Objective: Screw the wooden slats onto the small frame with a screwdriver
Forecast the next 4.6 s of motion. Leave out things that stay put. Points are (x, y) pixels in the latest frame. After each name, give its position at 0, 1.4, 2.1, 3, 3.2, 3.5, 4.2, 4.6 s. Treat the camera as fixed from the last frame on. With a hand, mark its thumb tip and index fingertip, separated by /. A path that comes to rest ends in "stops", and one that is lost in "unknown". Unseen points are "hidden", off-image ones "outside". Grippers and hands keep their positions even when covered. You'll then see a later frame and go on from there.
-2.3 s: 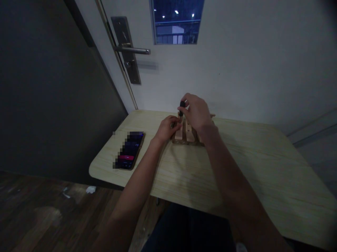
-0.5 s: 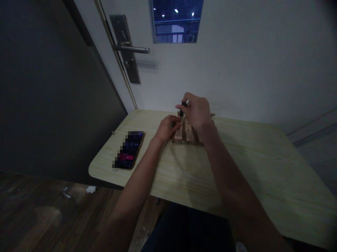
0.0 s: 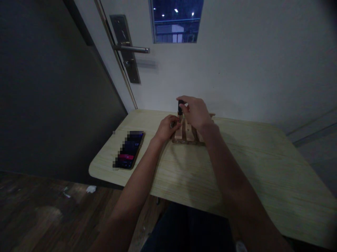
right hand: (182, 105)/(176, 101) (178, 108)/(174, 105) (186, 107)/(175, 101) (177, 109)/(180, 106) (181, 107)/(176, 104) (180, 107)/(180, 106) (181, 105)/(176, 101) (174, 109)/(179, 107)

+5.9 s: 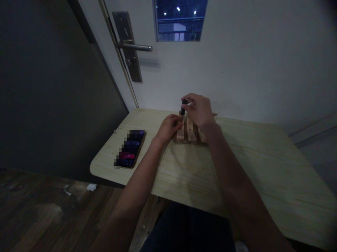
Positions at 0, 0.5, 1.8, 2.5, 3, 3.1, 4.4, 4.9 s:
right hand: (182, 107)/(181, 103) (183, 106)/(178, 102) (180, 109)/(181, 103) (181, 107)/(185, 106) (184, 107)/(179, 98) (183, 107)/(178, 102) (179, 108)/(185, 109) (185, 105)/(181, 102)

